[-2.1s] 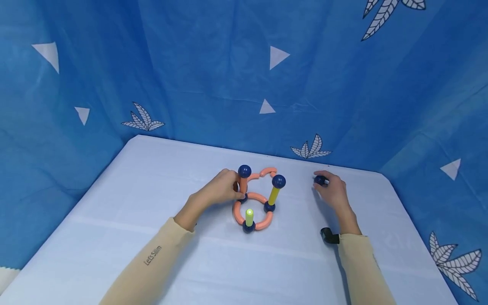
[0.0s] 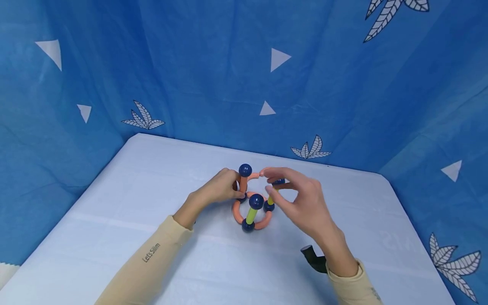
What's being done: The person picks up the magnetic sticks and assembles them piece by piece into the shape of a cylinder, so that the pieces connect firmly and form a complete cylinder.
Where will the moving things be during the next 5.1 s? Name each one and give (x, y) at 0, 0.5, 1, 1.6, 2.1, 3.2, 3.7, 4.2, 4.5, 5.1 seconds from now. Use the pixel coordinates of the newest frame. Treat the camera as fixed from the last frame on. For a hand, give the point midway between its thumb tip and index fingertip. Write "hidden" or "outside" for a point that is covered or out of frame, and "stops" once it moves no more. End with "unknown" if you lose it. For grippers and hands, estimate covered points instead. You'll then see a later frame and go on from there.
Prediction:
curved peach magnetic stick: (273, 175) (273, 175) (273, 175) (271, 164) (265, 170) stops
curved peach magnetic stick: (266, 170) (266, 170) (266, 170) (266, 170) (266, 170) (266, 170) (265, 176) (280, 194) (280, 197) (298, 203)
curved peach magnetic stick: (253, 175) (253, 175) (253, 175) (253, 175) (253, 175) (253, 175) (253, 175) (263, 186) stops
right hand: (265, 182) (284, 170) (279, 180) (273, 165) (266, 168) (271, 160) (266, 177) (277, 188) (274, 189) (292, 194)

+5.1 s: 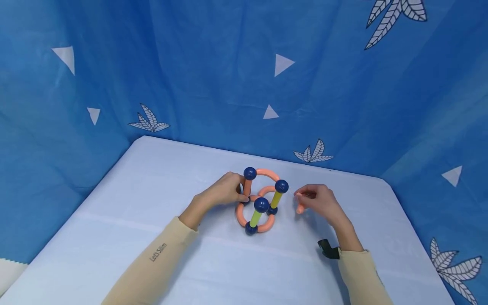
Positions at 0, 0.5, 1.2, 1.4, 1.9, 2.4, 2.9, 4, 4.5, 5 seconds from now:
dark blue magnetic ball: (261, 205) (261, 205) (261, 205) (261, 205) (261, 205) (261, 205) (261, 207) (287, 190) stops
curved peach magnetic stick: (268, 173) (268, 173) (268, 173) (268, 173) (268, 173) (268, 173) (267, 171) (255, 166) stops
curved peach magnetic stick: (301, 204) (291, 211) (284, 203) (283, 202) (280, 200) (279, 201) (280, 200) (285, 173) stops
curved peach magnetic stick: (266, 190) (266, 190) (266, 190) (266, 190) (266, 190) (266, 190) (266, 190) (266, 190) (266, 190) (252, 174)
magnetic stick and ball frame: (258, 206) (258, 206) (258, 206) (258, 206) (258, 206) (258, 206) (258, 205) (264, 194) stops
left hand: (248, 199) (248, 199) (248, 198) (247, 198) (248, 198) (247, 199) (247, 199) (244, 193) (267, 180) (251, 177)
right hand: (295, 196) (287, 194) (281, 188) (281, 188) (280, 186) (272, 223) (251, 229) (272, 210) (280, 208) (276, 201)

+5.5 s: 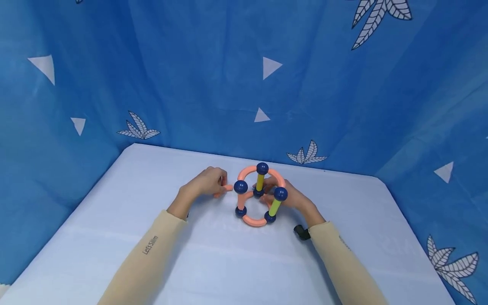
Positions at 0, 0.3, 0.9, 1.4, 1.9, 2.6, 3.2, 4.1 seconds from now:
dark blue magnetic ball: (281, 194) (280, 194) (277, 188) (259, 188) (260, 189) (257, 188) stops
curved peach magnetic stick: (246, 171) (248, 170) (264, 158) stops
curved peach magnetic stick: (226, 188) (224, 183) (230, 171) (243, 173) stops
magnetic stick and ball frame: (258, 198) (259, 198) (265, 188) (258, 189) stops
left hand: (225, 191) (224, 186) (232, 168) (242, 163) (246, 167) (243, 171) (245, 188) (245, 183)
right hand: (259, 192) (259, 193) (270, 184) (269, 198) (263, 190) (258, 190) (268, 193) (268, 191)

